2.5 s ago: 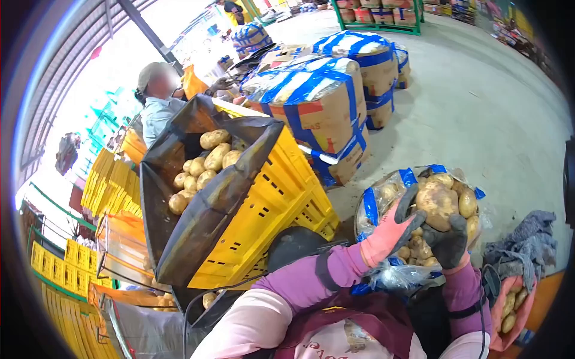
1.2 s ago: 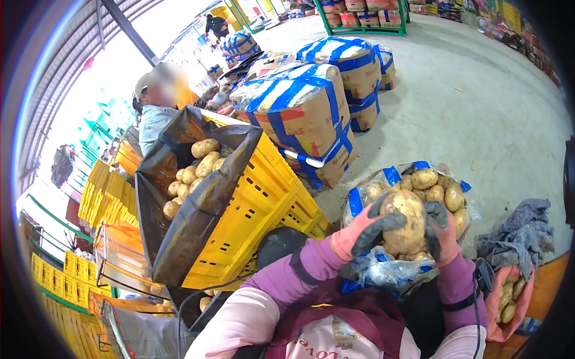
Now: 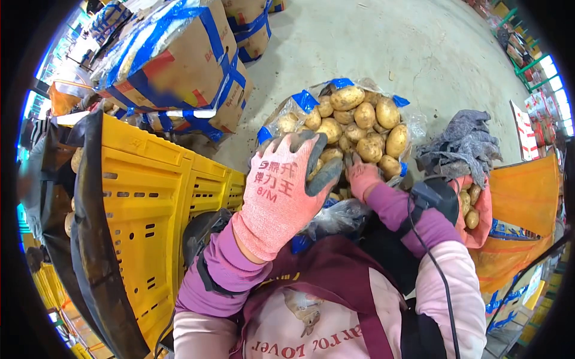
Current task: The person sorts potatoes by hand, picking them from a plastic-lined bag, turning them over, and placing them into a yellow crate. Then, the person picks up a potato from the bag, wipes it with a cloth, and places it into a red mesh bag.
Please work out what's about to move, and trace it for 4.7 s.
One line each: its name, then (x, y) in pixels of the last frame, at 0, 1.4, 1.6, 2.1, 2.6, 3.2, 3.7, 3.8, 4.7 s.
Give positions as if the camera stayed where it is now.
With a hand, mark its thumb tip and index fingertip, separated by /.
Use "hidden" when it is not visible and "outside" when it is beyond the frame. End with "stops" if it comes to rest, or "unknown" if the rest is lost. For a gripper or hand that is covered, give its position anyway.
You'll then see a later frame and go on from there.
dirt-patched oval potato: hidden (347, 154) (350, 159) (355, 142) (348, 151) (343, 144) (343, 147) (340, 146) (343, 155)
left hand: (321, 174)/(313, 139) (327, 177)/(335, 124) (333, 178)/(343, 127) (358, 171)/(342, 105) (356, 180)/(349, 122) (349, 172)/(341, 105) (353, 184)/(343, 116) (341, 176)/(335, 110) (341, 181)/(357, 137)
right hand: (350, 183)/(348, 155) (379, 160)/(347, 152) (373, 192)/(354, 156) (401, 155)/(365, 137) (375, 167)/(357, 151) (378, 163)/(354, 148) (367, 157)/(357, 140) (364, 159)/(353, 141) (344, 170)/(336, 151)

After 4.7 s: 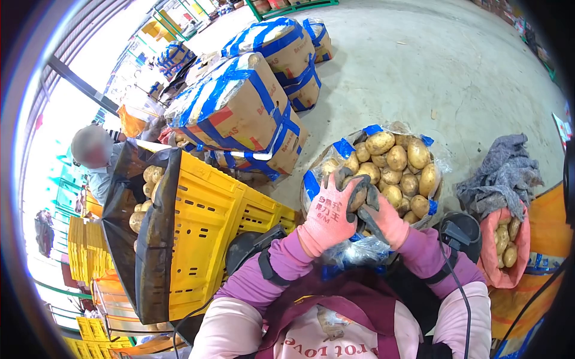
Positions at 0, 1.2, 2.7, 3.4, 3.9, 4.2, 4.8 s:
dirt-patched oval potato: (354, 192) (340, 181) (350, 188) (350, 190) (345, 183) (356, 186) (344, 184)
left hand: (351, 213)/(361, 176) (341, 201)/(340, 159) (352, 205)/(352, 169) (352, 211)/(349, 170) (356, 203)/(344, 160) (361, 201)/(351, 165) (336, 185)/(337, 169)
right hand: (357, 205)/(353, 189) (384, 189)/(360, 184) (376, 189)/(357, 192) (370, 195)/(359, 199) (373, 196)/(356, 200) (368, 195)/(355, 193) (369, 186)/(361, 196)

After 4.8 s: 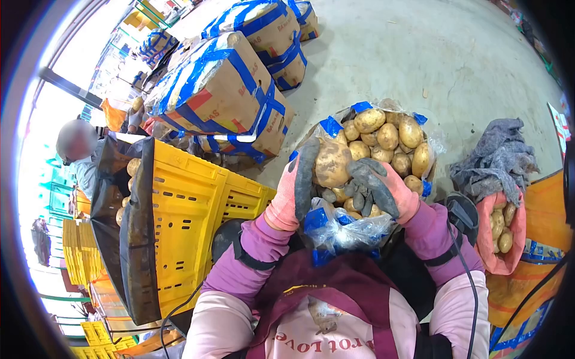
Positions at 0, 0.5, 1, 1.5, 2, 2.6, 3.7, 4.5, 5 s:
dirt-patched oval potato: (332, 165) (335, 170) (338, 170) (334, 160) (344, 161) (106, 215) (131, 216) stops
long yellow potato: (369, 121) (369, 121) (369, 121) (369, 121) (369, 121) (369, 121) hidden (350, 155) (342, 156)
left hand: (322, 167)/(323, 150) (330, 184)/(328, 151) (332, 170)/(333, 154) (318, 154)/(327, 145) (338, 176)/(328, 144) (87, 270)/(78, 215) (278, 144)/(268, 123) (347, 179)/(341, 149) (342, 179)/(329, 133)
right hand: (359, 168)/(351, 179) (361, 178)/(355, 186) (364, 186)/(351, 183) (360, 172)/(350, 170) (348, 184)/(348, 166) (359, 174)/(349, 175) (365, 123)/(360, 111) (365, 179)/(369, 134) (380, 166)/(363, 139)

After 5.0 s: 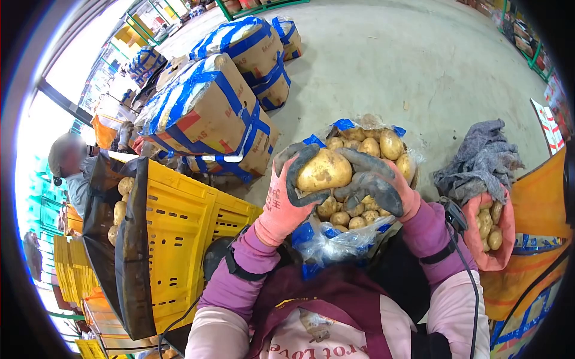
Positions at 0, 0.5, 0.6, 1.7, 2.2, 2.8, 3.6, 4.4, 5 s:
long yellow potato: (324, 171) (335, 170) (335, 174) (93, 178) hidden hidden hidden hidden hidden
plump yellow potato: (363, 192) (363, 192) (363, 192) (363, 192) (363, 192) (352, 187) (332, 179) (332, 179) (341, 178)
left hand: (324, 193)/(310, 151) (326, 199)/(305, 148) (330, 204)/(316, 150) (99, 220)/(107, 162) (238, 156)/(245, 141) (272, 172)/(269, 152) (317, 183)/(310, 162) (295, 176)/(298, 166) (300, 174)/(303, 160)
right hand: (358, 178)/(341, 154) (359, 183)/(341, 154) (352, 199)/(344, 151) (350, 176)/(346, 149) (370, 150)/(372, 142) (364, 200)/(367, 177) (326, 211)/(332, 158) (334, 187)/(327, 159) (332, 213)/(323, 170)

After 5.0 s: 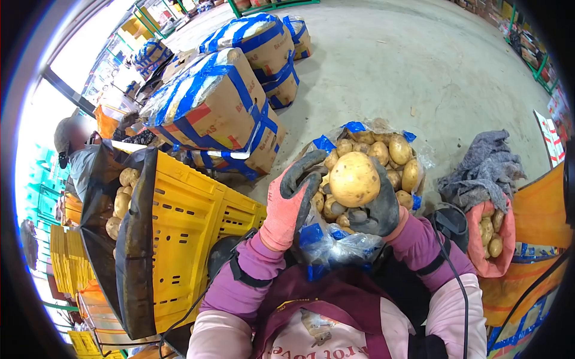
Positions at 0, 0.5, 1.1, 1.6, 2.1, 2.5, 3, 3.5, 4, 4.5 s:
plump yellow potato: (354, 180) (350, 175) (111, 162) hidden hidden hidden hidden hidden hidden hidden
smooth oval potato: (378, 153) (378, 153) (378, 153) (378, 153) (381, 150) (364, 157) (356, 179) (352, 191) stops
left hand: (320, 174)/(322, 160) (329, 197)/(321, 151) (95, 203)/(129, 129) (248, 148)/(253, 132) (277, 157)/(273, 140) (302, 167)/(300, 147) (345, 198)/(334, 155) (328, 192)/(331, 168) (332, 209)/(329, 170) (333, 202)/(332, 166)
right hand: (351, 214)/(341, 171) (360, 196)/(351, 159) (363, 183)/(335, 189) (384, 144)/(374, 141) (372, 159)/(383, 143) (375, 145)/(353, 142) (352, 215)/(349, 170) (366, 188)/(344, 168) (360, 197)/(348, 167) (361, 195)/(345, 172)

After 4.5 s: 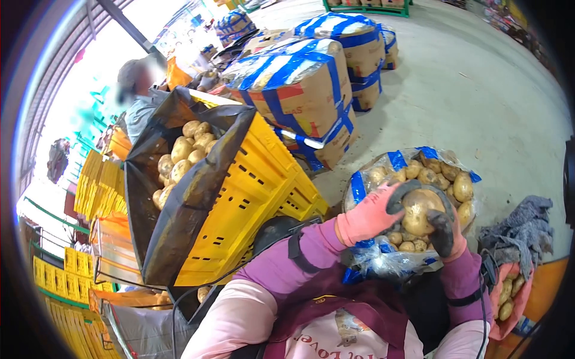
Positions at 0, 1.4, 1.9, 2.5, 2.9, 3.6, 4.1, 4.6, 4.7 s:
smooth oval potato: (421, 212) (429, 205) (155, 145) hidden hidden hidden hidden hidden hidden
left hand: (404, 215)/(413, 182) (391, 201)/(396, 181) (415, 203)/(422, 181) (383, 232)/(378, 224) (386, 232)/(386, 210) (387, 235)/(388, 211) (387, 233)/(388, 208) (390, 228)/(391, 202) (390, 225)/(391, 200)
right hand: (431, 216)/(422, 191) (442, 201)/(424, 183) (162, 172)/(150, 116) (394, 181)/(401, 169) (389, 246)/(390, 242) (383, 251)/(391, 243) (380, 255)/(383, 243) (382, 257)/(382, 240) (382, 252)/(377, 241)

